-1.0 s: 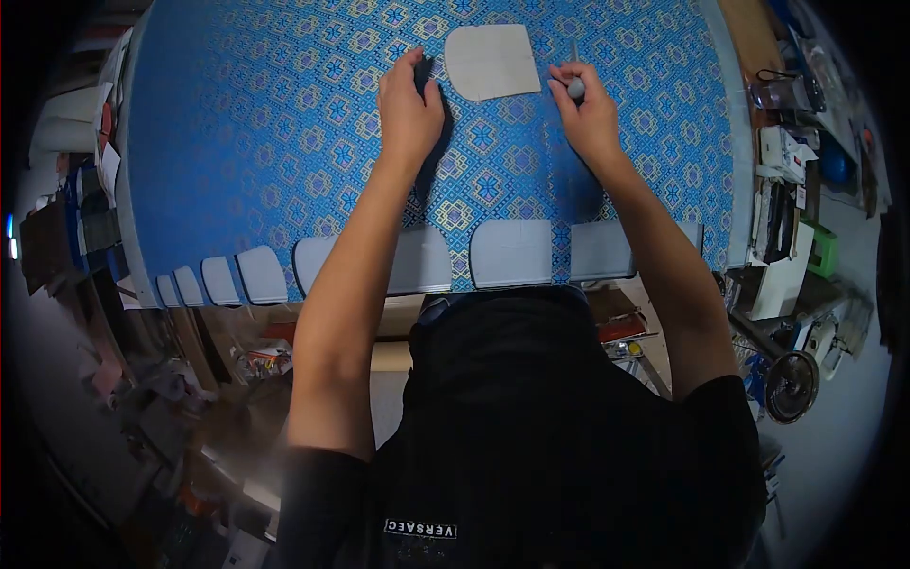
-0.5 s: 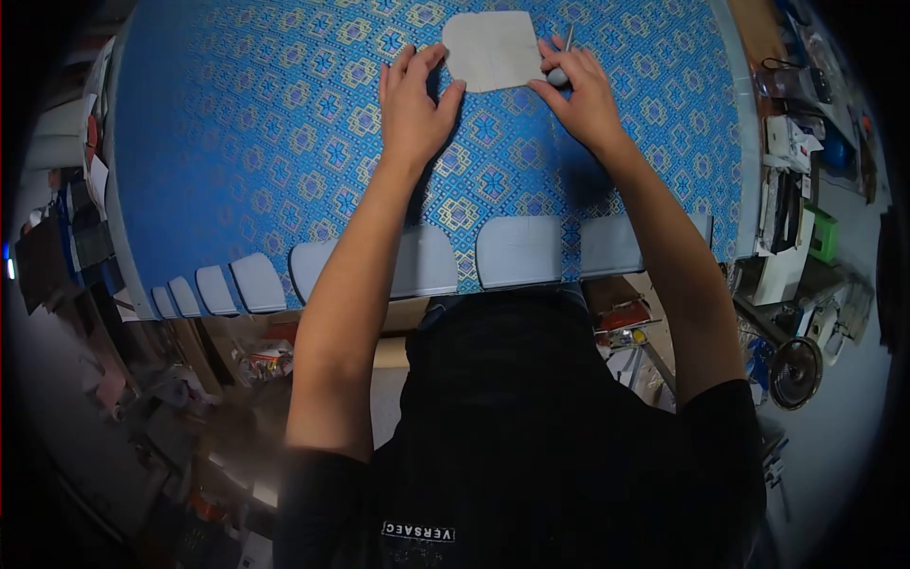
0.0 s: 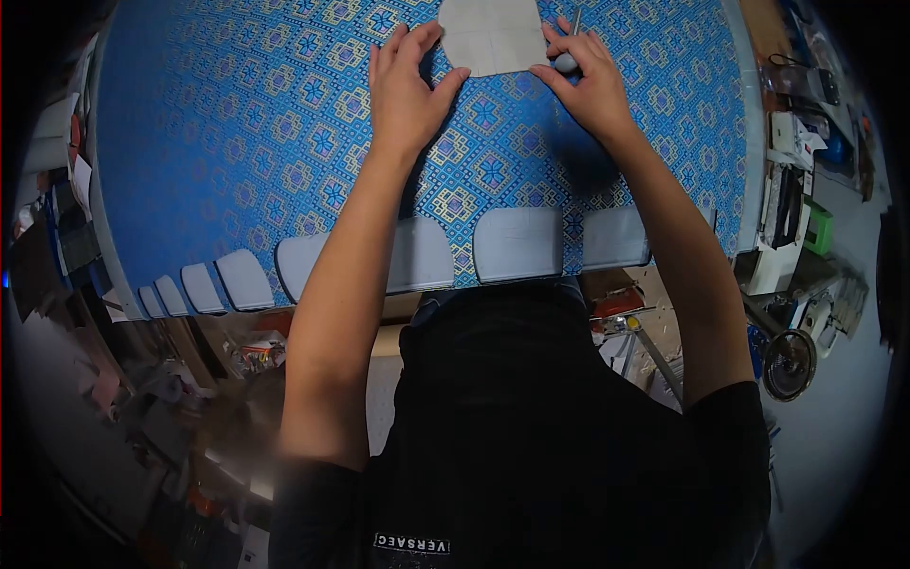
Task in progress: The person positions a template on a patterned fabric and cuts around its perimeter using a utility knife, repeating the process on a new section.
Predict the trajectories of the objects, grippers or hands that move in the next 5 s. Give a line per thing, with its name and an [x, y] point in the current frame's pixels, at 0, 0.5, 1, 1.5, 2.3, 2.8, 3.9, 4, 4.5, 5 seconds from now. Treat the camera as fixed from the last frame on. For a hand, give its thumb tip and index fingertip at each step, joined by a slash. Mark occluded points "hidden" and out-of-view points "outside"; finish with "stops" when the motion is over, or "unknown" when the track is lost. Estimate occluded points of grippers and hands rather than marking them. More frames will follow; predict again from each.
grey utility knife: [570, 48] [569, 49] [570, 46] [578, 54] [584, 47] [606, 75] [583, 71] [582, 68] [570, 34] outside
left hand: [467, 72]/[439, 28] [466, 72]/[440, 27] [465, 74]/[440, 27] [469, 81]/[443, 31] [463, 68]/[461, 41] [519, 48]/[511, 8] [526, 54]/[512, 4] [530, 55]/[514, 4] [517, 47]/[509, 3] [517, 45]/[513, 4]
right hand: [537, 69]/[553, 55] [535, 70]/[552, 57] [537, 71]/[552, 61] [539, 77]/[555, 67] [542, 64]/[559, 53] [595, 72]/[601, 66] [569, 74]/[581, 66] [569, 73]/[582, 65] [554, 35]/[570, 26] outside

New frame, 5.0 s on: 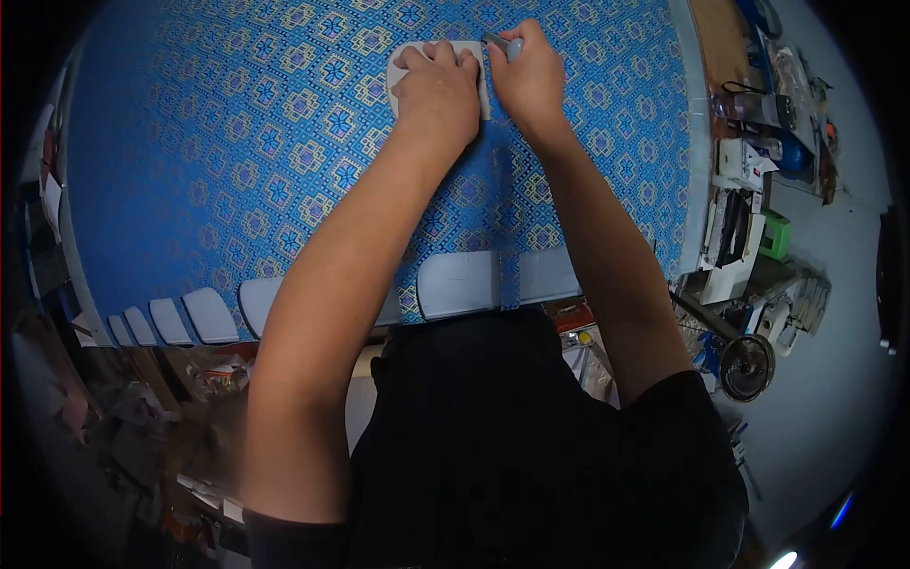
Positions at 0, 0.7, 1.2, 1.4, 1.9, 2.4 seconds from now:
grey utility knife: [503, 44] [511, 23] [496, 22] [473, 20] [410, 21] [398, 20]
right hand: [486, 43]/[504, 35] [502, 33]/[500, 20] [495, 35]/[491, 21] [474, 40]/[468, 27] [436, 43]/[423, 34] [417, 37]/[403, 30]

